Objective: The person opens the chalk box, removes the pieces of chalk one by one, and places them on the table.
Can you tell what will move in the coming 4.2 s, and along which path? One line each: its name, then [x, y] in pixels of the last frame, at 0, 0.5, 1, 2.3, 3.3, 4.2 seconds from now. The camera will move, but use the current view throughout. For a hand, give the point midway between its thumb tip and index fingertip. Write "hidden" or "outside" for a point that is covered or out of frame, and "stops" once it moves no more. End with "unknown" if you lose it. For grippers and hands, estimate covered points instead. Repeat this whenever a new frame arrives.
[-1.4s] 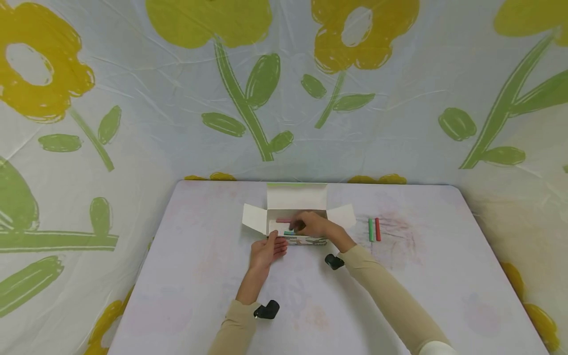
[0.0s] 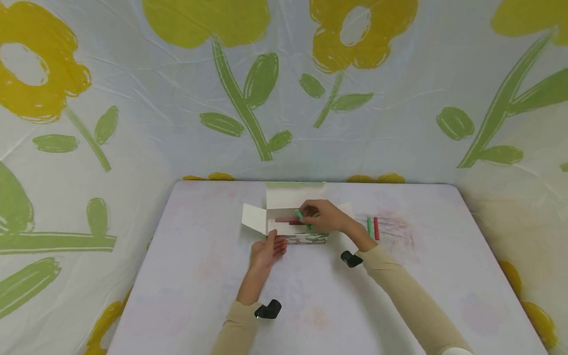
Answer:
green chalk stick: [303, 219] [320, 207] [344, 196] [389, 220] [384, 233] [383, 231]
right hand: [310, 219] [329, 204] [355, 193] [399, 216] [395, 220] [374, 197]

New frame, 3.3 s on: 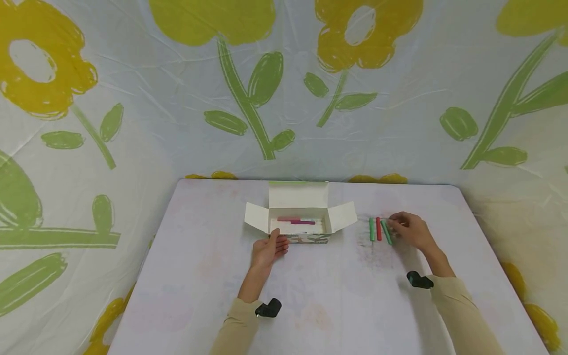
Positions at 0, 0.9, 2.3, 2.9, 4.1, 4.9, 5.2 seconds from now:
dark blue chalk stick: hidden hidden hidden hidden [307, 215] [341, 197] [357, 195]
right hand: [398, 221] [376, 197] [308, 219] [302, 228] [316, 218] [350, 198] [368, 196]

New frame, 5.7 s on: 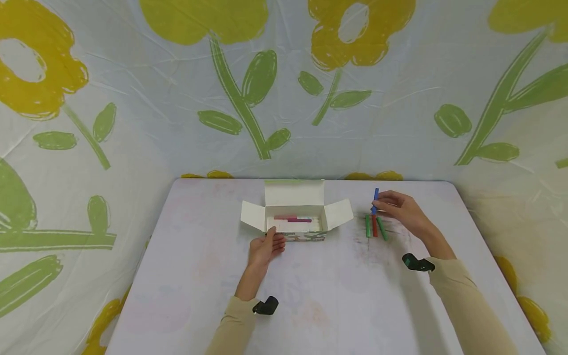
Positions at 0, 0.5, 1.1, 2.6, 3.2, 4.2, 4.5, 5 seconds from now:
dark blue chalk stick: [375, 201] [388, 214] [391, 224] stops
right hand: [386, 202] [399, 214] [400, 224] [381, 194] [349, 192] [311, 215] [307, 220] [306, 222]

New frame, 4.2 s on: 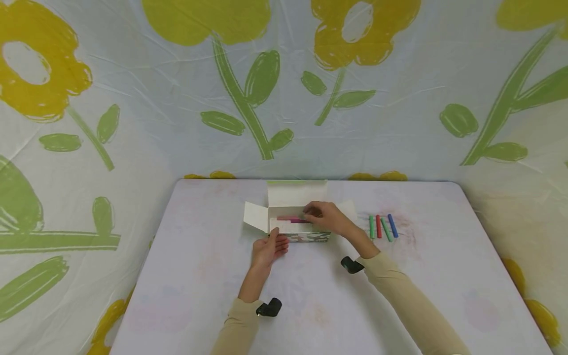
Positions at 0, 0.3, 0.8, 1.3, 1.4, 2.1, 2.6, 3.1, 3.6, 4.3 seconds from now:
purple chalk stick: [300, 221] [300, 221] [296, 222] [298, 230] [297, 230] [300, 225] [309, 218] [323, 210] [345, 200] [378, 204]
right hand: [314, 216] [311, 221] [309, 223] [307, 229] [307, 230] [307, 230] [314, 218] [329, 204] [354, 194] [388, 197]

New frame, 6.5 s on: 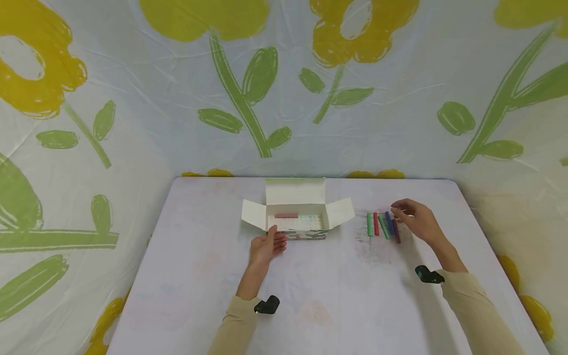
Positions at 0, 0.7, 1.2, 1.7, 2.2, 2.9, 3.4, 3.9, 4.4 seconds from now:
right hand: [402, 209] [372, 193] [344, 193] [321, 203] [305, 218] [301, 229] [300, 231] [300, 223] [313, 208]

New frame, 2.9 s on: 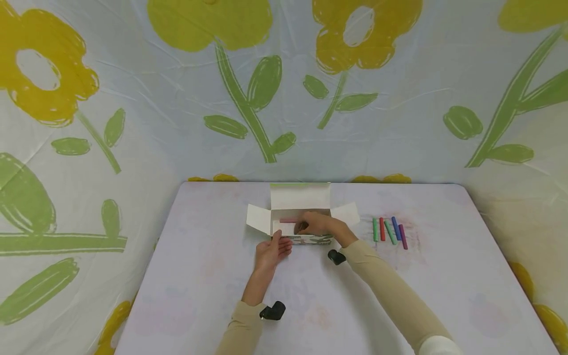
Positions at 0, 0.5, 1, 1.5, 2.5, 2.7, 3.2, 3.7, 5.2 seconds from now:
light blue chalk stick: hidden hidden hidden [313, 221] [357, 204] [366, 204] [372, 216] [366, 231] [362, 232]
right hand: [306, 234] [304, 235] [305, 227] [318, 213] [368, 192] [378, 193] [384, 205] [376, 220] [374, 198]

